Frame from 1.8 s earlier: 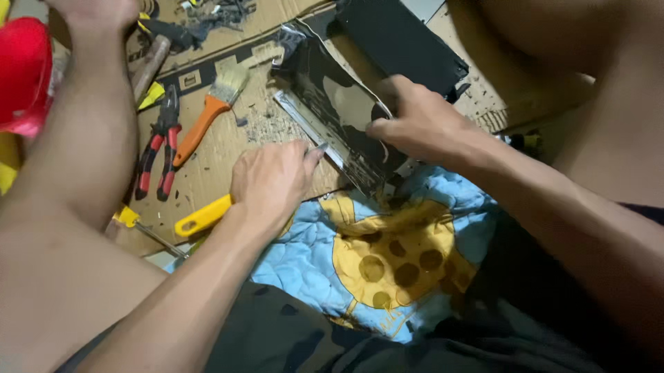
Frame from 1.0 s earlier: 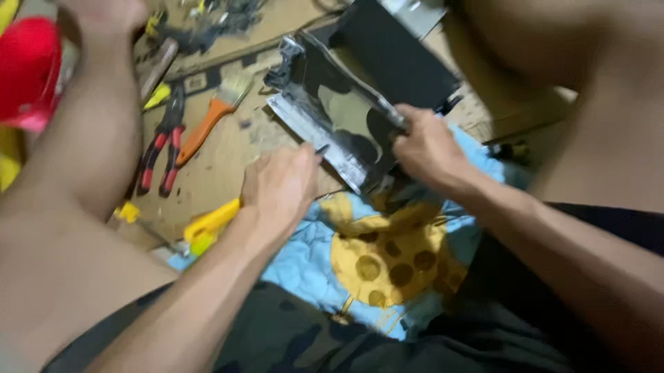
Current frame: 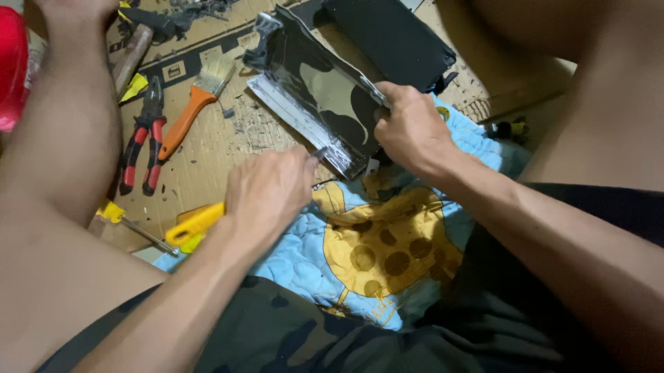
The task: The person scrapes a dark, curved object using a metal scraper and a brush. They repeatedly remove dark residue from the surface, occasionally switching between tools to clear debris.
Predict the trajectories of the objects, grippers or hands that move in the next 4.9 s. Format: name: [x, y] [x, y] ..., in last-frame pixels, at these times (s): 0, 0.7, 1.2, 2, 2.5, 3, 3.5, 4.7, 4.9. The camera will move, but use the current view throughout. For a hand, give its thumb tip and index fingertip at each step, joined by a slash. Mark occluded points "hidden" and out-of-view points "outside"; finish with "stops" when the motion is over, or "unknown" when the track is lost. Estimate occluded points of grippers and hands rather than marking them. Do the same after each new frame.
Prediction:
dark curved metal casing: [316, 95] [315, 99] [315, 96] [316, 96] [329, 98] [331, 96] [363, 75] [369, 79] [374, 83]
yellow-handled metal scraper: [244, 197] [246, 193] [251, 189] [242, 181] [208, 138] [207, 149] [191, 191] stops
orange-handled paintbrush: [199, 99] [199, 99] [199, 99] [199, 99] [199, 99] [199, 99] [197, 103] [319, 115] [318, 122]
left hand: [314, 167]/[304, 183] [288, 154]/[286, 181] [306, 147]/[295, 167] [318, 155]/[304, 166] [263, 110]/[254, 123] [233, 134]/[231, 142] [195, 130]/[178, 125] [295, 120]/[302, 100] [258, 112]/[275, 102]
right hand: [386, 117]/[367, 97] [396, 122]/[361, 87] [392, 121]/[360, 107] [379, 114]/[356, 97] [395, 118]/[371, 102] [387, 120]/[376, 94] [406, 60]/[415, 62] [442, 87]/[437, 73] [445, 87]/[445, 84]

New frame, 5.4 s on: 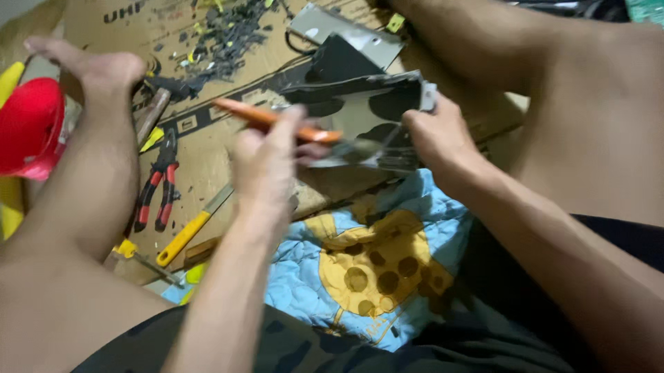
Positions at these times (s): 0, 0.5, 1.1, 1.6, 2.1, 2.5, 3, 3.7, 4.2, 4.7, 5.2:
dark curved metal casing: [358, 119] [359, 118] [360, 121] [354, 118] [352, 116] [352, 111] [351, 118] [346, 121] [343, 120] stops
orange-handled paintbrush: [309, 134] [308, 138] [233, 159] [240, 152] [279, 157] [230, 94] [346, 147] [321, 139] [307, 143] [344, 148] [260, 142]
left hand: [302, 107]/[311, 123] [297, 121]/[306, 132] [238, 158]/[241, 148] [259, 157]/[262, 160] [283, 175]/[285, 172] [252, 110]/[254, 110] [339, 125]/[343, 137] [298, 116]/[314, 132] [294, 127]/[294, 142] [336, 146]/[336, 151] [254, 135]/[260, 143]
right hand: [407, 121]/[405, 117] [404, 115]/[401, 110] [403, 114]/[407, 107] [404, 107]/[410, 102] [405, 104]/[408, 98] [405, 103]/[409, 100] [392, 107]/[390, 105] [392, 103]/[399, 116] [388, 106]/[393, 117] [389, 104]/[393, 111] [388, 107]/[397, 117]

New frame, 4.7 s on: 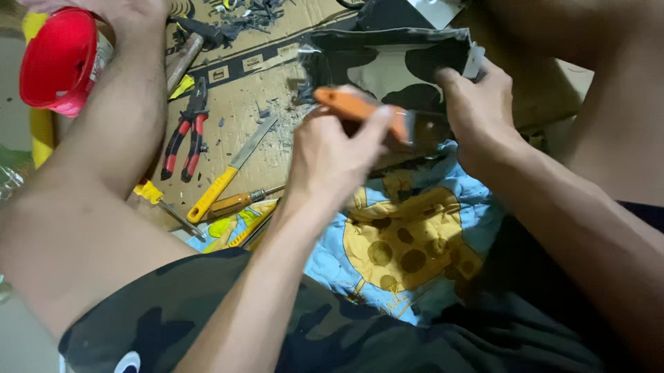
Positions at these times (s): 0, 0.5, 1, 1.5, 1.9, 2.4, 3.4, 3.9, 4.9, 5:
dark curved metal casing: [392, 79] [388, 82] [361, 82] [354, 86] [354, 81] [351, 104] [363, 110] [361, 119] [368, 125] [365, 125]
orange-handled paintbrush: [384, 117] [292, 104] [243, 101] [214, 119] stops
yellow utility knife: [259, 228] [259, 228] [259, 228] [277, 192] [276, 176] [286, 205] [286, 205] [281, 206] [282, 173] [284, 162]
left hand: [382, 112]/[378, 119] [292, 92]/[296, 102] [274, 151]/[235, 101] [313, 202]/[300, 191] [303, 172]/[305, 176] [279, 167]/[280, 160] [236, 154]/[226, 129] [300, 210]/[290, 198] [296, 171]/[293, 158] [300, 157]/[302, 150]
right hand: [442, 73]/[445, 82] [440, 76]/[449, 89] [396, 87]/[428, 91] [394, 115]/[405, 102] [402, 112]/[411, 108] [425, 72]/[445, 73] [395, 117]/[417, 107] [362, 84]/[384, 93] [416, 123]/[404, 121] [414, 117]/[398, 114]

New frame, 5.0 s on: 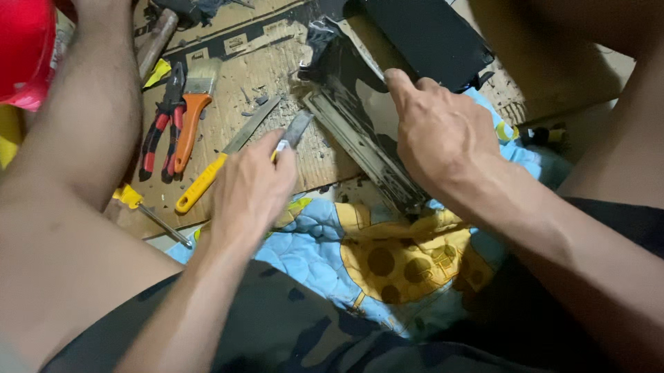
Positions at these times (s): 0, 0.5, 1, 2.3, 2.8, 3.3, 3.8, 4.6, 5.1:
dark curved metal casing: [363, 118] [365, 120] [362, 123] [369, 122] [366, 122] [378, 115] [368, 121] [359, 136] [356, 141]
yellow utility knife: [270, 166] [233, 143] [232, 143] [261, 212] [261, 212] [256, 206] [179, 124] stops
small wooden-handled chisel: [213, 216] [213, 216] [213, 216] [213, 216] [213, 216] [232, 214] [248, 212] [266, 195] [301, 166]
left hand: [289, 159]/[291, 147] [280, 125]/[273, 134] [283, 146]/[272, 149] [230, 160]/[222, 153] [186, 209]/[183, 192] [266, 222]/[258, 196] [241, 222]/[244, 200] [276, 185]/[277, 189] [305, 167]/[316, 150]
right hand: [420, 108]/[401, 104] [416, 114]/[396, 100] [412, 123]/[393, 113] [401, 120]/[399, 116] [392, 119]/[398, 118] [382, 103]/[391, 105] [382, 101]/[397, 107] [374, 130]/[395, 124] [359, 138]/[372, 91]

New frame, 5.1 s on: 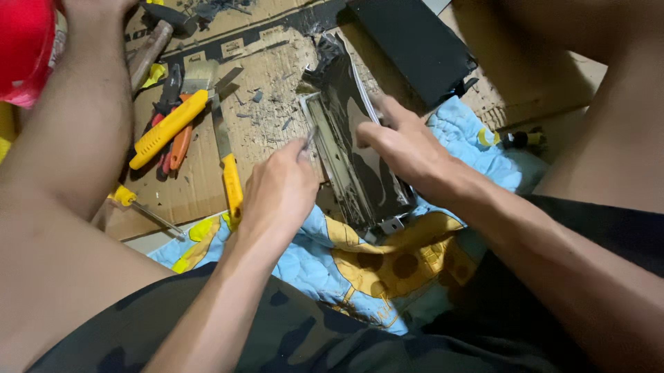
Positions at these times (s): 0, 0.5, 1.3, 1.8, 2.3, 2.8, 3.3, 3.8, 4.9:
small wooden-handled chisel: [297, 161] [316, 129] [315, 125] [311, 117] [323, 123] [320, 125] [314, 119] [315, 118] [331, 133]
left hand: [301, 162]/[311, 148] [321, 143]/[339, 132] [324, 137]/[327, 129] [316, 144]/[322, 140] [328, 133]/[333, 123] [315, 138]/[321, 123] [316, 140]/[312, 126] [320, 145]/[313, 124] [329, 155]/[330, 137]
right hand: [353, 134]/[366, 92] [345, 135]/[352, 65] [360, 152]/[367, 84] [362, 150]/[369, 79] [358, 153]/[367, 84] [374, 152]/[377, 81] [368, 154]/[372, 85] [367, 166]/[367, 97] [375, 152]/[377, 82]

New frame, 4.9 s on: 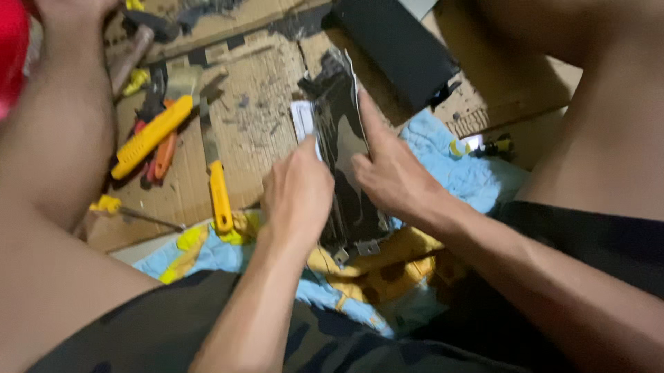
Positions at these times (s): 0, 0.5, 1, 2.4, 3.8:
dark curved metal casing: [338, 155] [346, 160] [336, 169] stops
small wooden-handled chisel: [313, 140] [304, 145] [294, 150] [285, 143] [285, 136]
left hand: [311, 163]/[312, 144] [293, 163]/[301, 145] [299, 177]/[297, 159] [289, 167]/[284, 144] [291, 158]/[286, 132]
right hand: [357, 159]/[357, 88] [350, 130]/[362, 114] [353, 124]/[357, 111] [356, 131]/[356, 105] [347, 124]/[354, 113]

